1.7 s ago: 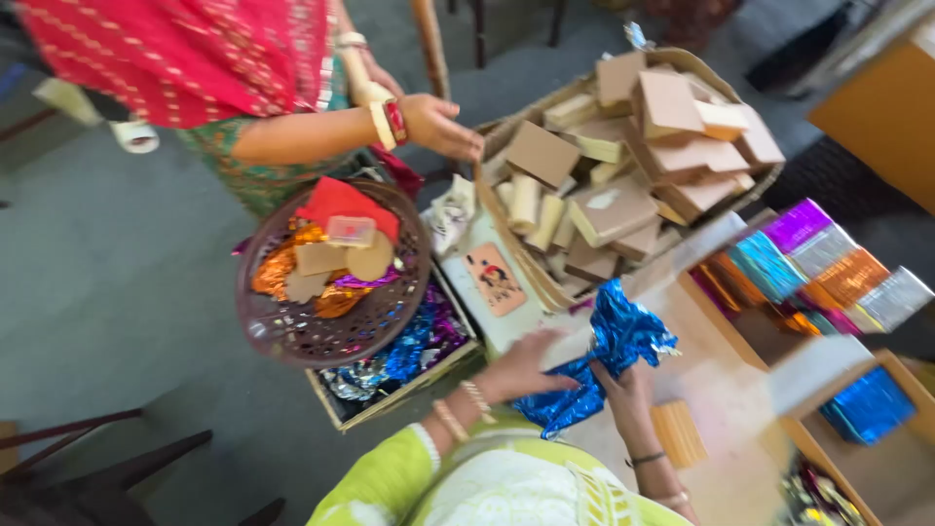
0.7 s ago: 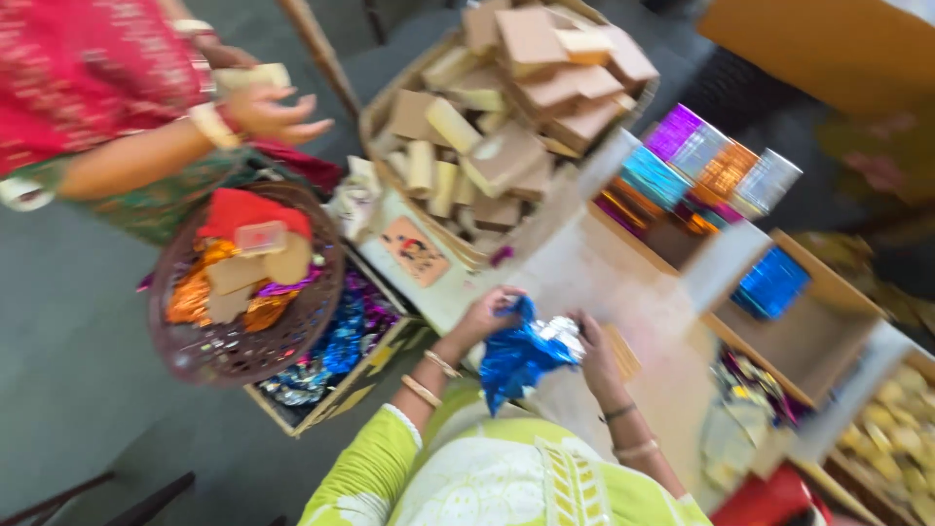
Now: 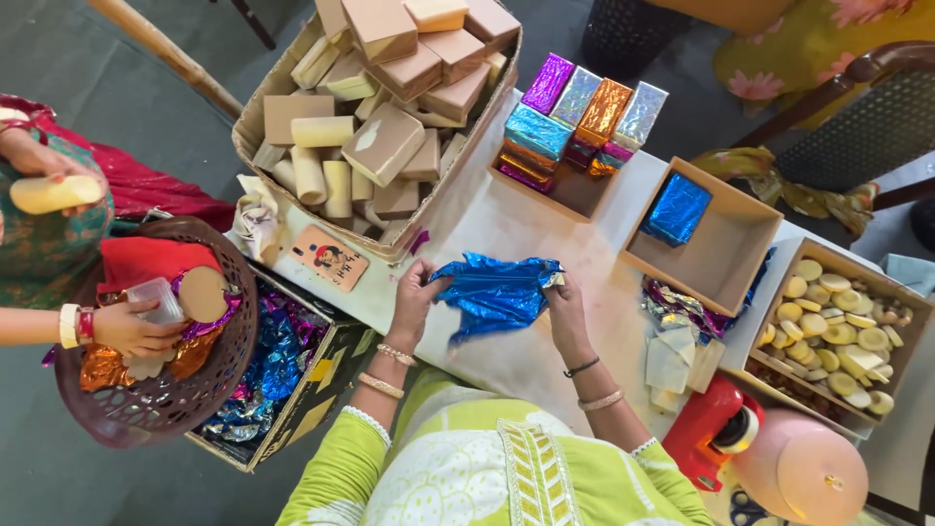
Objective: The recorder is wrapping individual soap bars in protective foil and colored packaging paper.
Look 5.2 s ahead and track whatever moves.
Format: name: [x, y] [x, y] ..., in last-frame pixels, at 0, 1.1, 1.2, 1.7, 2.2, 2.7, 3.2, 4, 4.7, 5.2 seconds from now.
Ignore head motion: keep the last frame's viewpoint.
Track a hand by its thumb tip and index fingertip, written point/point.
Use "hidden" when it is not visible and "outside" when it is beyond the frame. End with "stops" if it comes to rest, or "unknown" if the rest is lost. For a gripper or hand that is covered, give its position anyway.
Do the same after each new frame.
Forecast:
blue and silver foil sheet: [497, 292] [463, 304] [466, 304] [458, 308] [489, 328] [512, 318] [516, 281] [513, 274] [481, 286] [491, 294]
ridged tan soap bar: [508, 313] [508, 313] [508, 313] [508, 313] [508, 313] [508, 313] [508, 313] [508, 313] [564, 292] [628, 317]
left hand: [447, 279]/[438, 277] [450, 261]/[454, 254] [460, 264]/[464, 255] [460, 281]/[460, 268] [473, 290]/[478, 300] [492, 282]/[497, 276] [474, 249]/[473, 231] [521, 323]/[527, 286] [521, 318]/[511, 293] [524, 330]/[529, 288]
right hand: [543, 281]/[537, 273] [565, 280]/[553, 270] [560, 270]/[544, 261] [529, 289]/[523, 279] [560, 300]/[558, 295] [573, 305]/[571, 304] [568, 287]/[564, 293] [583, 287]/[595, 285] [526, 345]/[544, 312] [568, 333]/[590, 320]

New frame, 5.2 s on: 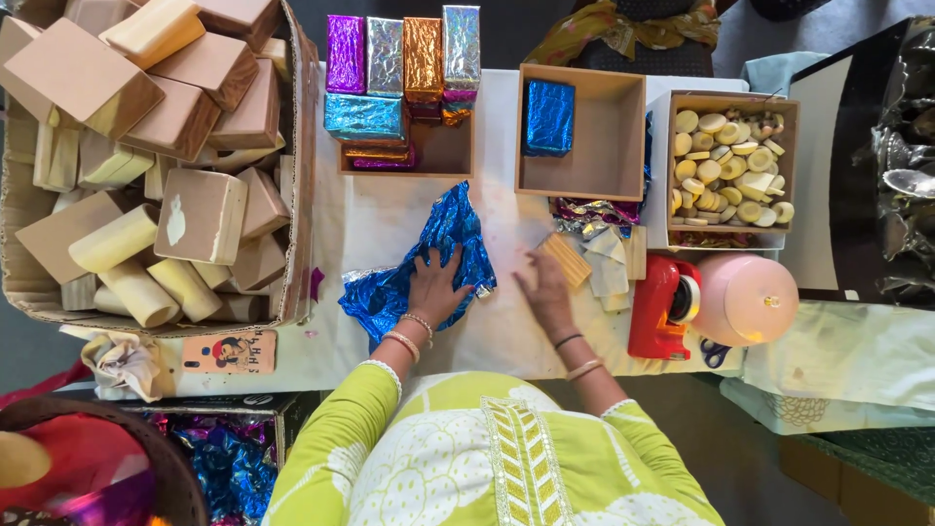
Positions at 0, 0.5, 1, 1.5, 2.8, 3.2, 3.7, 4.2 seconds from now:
blue and silver foil sheet: [422, 270] [431, 277] [447, 279] [458, 267] [457, 269] [452, 269] [457, 319] [464, 295]
left hand: [472, 290]/[457, 245] [459, 293]/[453, 248] [438, 268]/[436, 254] [441, 267]/[428, 263] [434, 261]/[437, 268] [403, 266]/[400, 265] [409, 278]/[417, 273] [408, 273]/[410, 261]
right hand: [514, 274]/[530, 252] [510, 261]/[520, 244] [468, 295]/[468, 258] [497, 292]/[476, 251] [497, 291]/[474, 250] [500, 283]/[480, 247] [501, 304]/[509, 276] [509, 279]/[516, 254]

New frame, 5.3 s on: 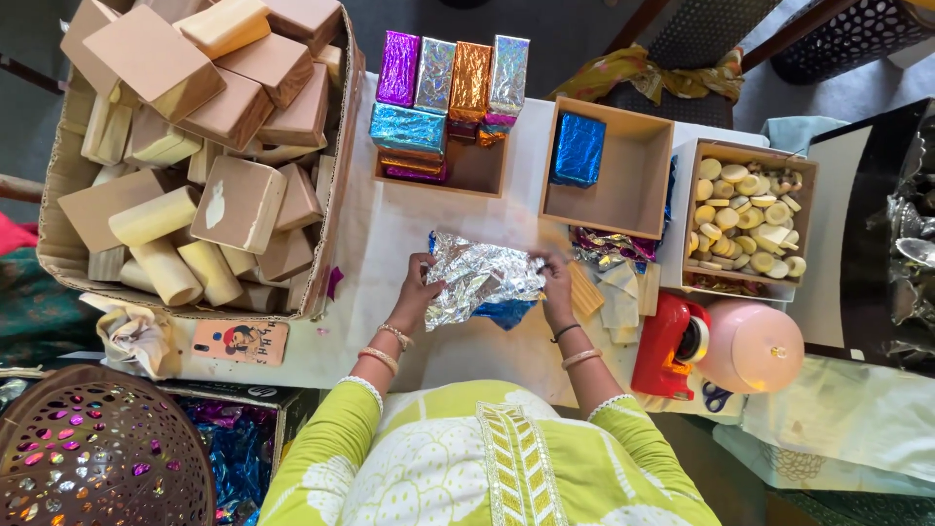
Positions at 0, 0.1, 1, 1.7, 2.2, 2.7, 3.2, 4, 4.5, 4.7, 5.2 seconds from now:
blue and silver foil sheet: [484, 279] [482, 280] [483, 276] [487, 275] [490, 270] [499, 275] [462, 314] [472, 332] [476, 343] [477, 344] [471, 336]
left hand: [446, 284]/[434, 261] [445, 283]/[434, 263] [438, 288]/[438, 281] [472, 327]/[486, 286] [456, 276]/[454, 272] [461, 302]/[470, 292] [463, 308]/[469, 312] [476, 321]/[477, 282] [473, 332]/[483, 290] [474, 331]/[481, 294] [478, 324]/[484, 283]
right hand: [536, 265]/[530, 255] [545, 263]/[538, 248] [524, 301]/[545, 272] [527, 299]/[537, 270] [529, 299]/[530, 284] [542, 298]/[533, 291] [501, 317]/[505, 299] [504, 310]/[505, 302] [512, 299]/[512, 302] [517, 297]/[513, 301] [492, 316]/[503, 302]

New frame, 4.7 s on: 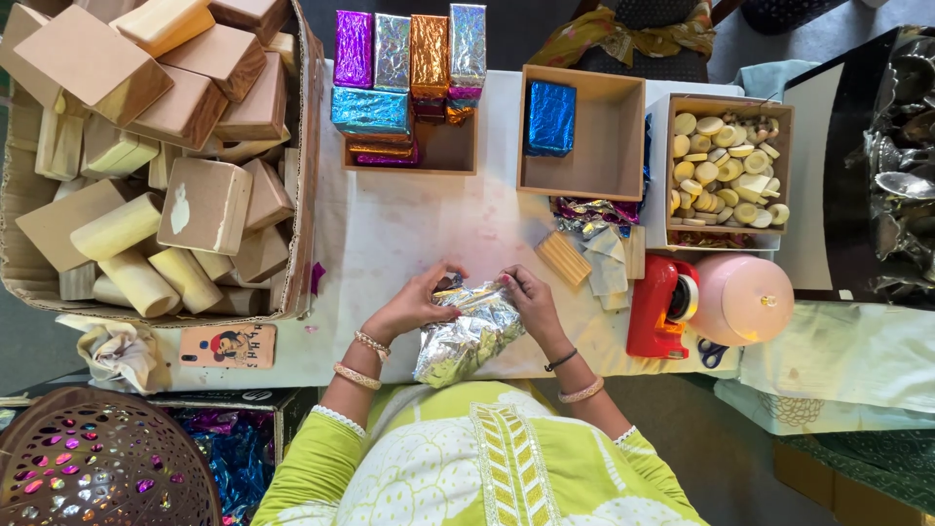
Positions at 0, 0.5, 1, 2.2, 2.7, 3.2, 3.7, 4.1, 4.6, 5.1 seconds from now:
blue and silver foil sheet: [466, 329] [459, 322] [460, 322] [461, 298] [473, 305] [474, 303] [488, 305] [482, 308] [466, 294] [461, 287]
left hand: [461, 317]/[466, 279] [465, 310]/[467, 267] [462, 307]/[456, 286] [471, 295]/[468, 264] [483, 295]/[474, 282] [486, 287]/[470, 267] [477, 313]/[465, 272] [445, 315]/[429, 308] [432, 242]/[420, 237] [473, 289]/[461, 252]
right hand: [503, 278]/[499, 283] [479, 300]/[489, 284] [483, 291]/[477, 282] [486, 275]/[481, 272] [480, 272]/[481, 274] [481, 277]/[477, 279] [490, 275]/[491, 273] [515, 260]/[514, 264] [507, 247]/[508, 247] [497, 243]/[503, 237]

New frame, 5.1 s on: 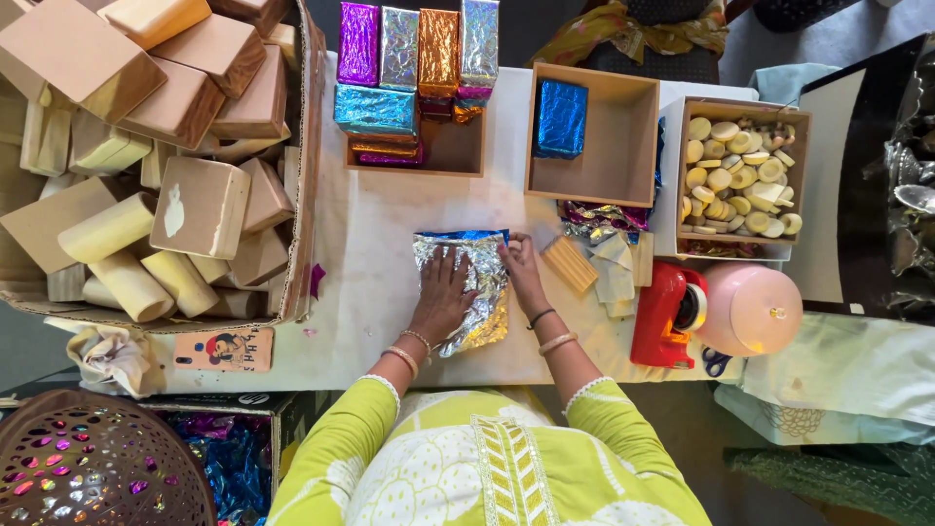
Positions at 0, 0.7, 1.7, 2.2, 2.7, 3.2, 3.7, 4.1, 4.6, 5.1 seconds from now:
left hand: [476, 292]/[466, 255] [473, 298]/[467, 255] [463, 286]/[468, 256] [469, 294]/[468, 255] [470, 295]/[467, 255] [471, 294]/[469, 255] [460, 282]/[452, 243] [428, 240]/[429, 217] [425, 238]/[412, 222] [425, 341]/[420, 321]
right hand: [501, 245]/[508, 238] [501, 297]/[501, 282] [493, 311]/[495, 301] [485, 285]/[474, 280] [492, 293]/[489, 290] [519, 288]/[523, 282] [486, 305]/[478, 256] [486, 305]/[477, 239] stops

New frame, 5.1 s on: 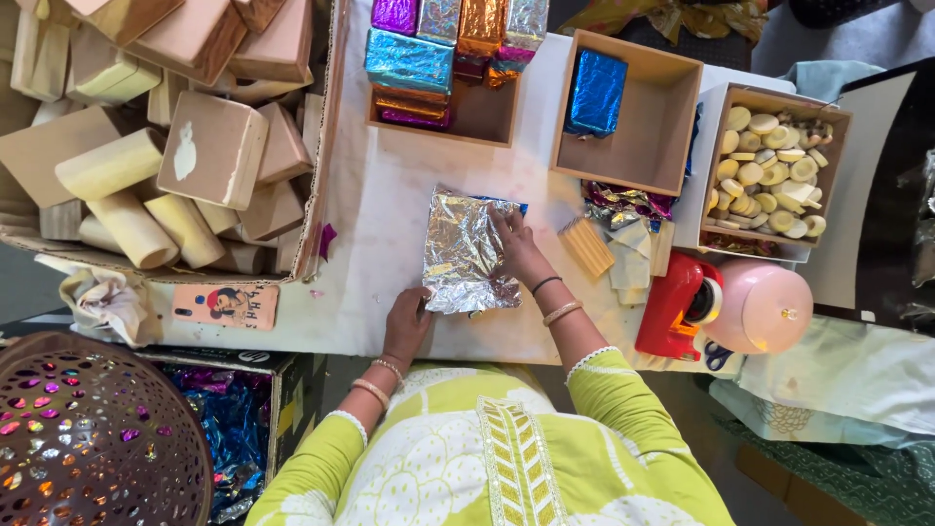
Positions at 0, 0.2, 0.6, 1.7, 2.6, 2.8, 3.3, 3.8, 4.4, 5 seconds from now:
blue and silver foil sheet: [472, 253] [472, 251] [476, 251] [477, 259] [470, 257] [470, 254] [471, 246] [475, 232] [474, 229] [471, 241]
small foil scrap: hidden hidden hidden hidden hidden [512, 323] [472, 255] hidden hidden hidden
left hand: [430, 310]/[427, 289] [424, 313]/[425, 299] [454, 285]/[452, 272] [472, 257]/[472, 207] [475, 292]/[491, 249] [473, 290]/[491, 248] [471, 286]/[473, 246] [464, 277]/[475, 263] [271, 402]/[262, 395] [269, 409]/[270, 418]
right hand: [492, 282]/[489, 204] [494, 281]/[490, 204] [493, 282]/[491, 204] [505, 301]/[508, 294] [500, 316]/[504, 303] [519, 322]/[519, 316] [485, 261]/[481, 247] [479, 256]/[478, 242] [481, 242]/[475, 228] [473, 258]/[472, 244]

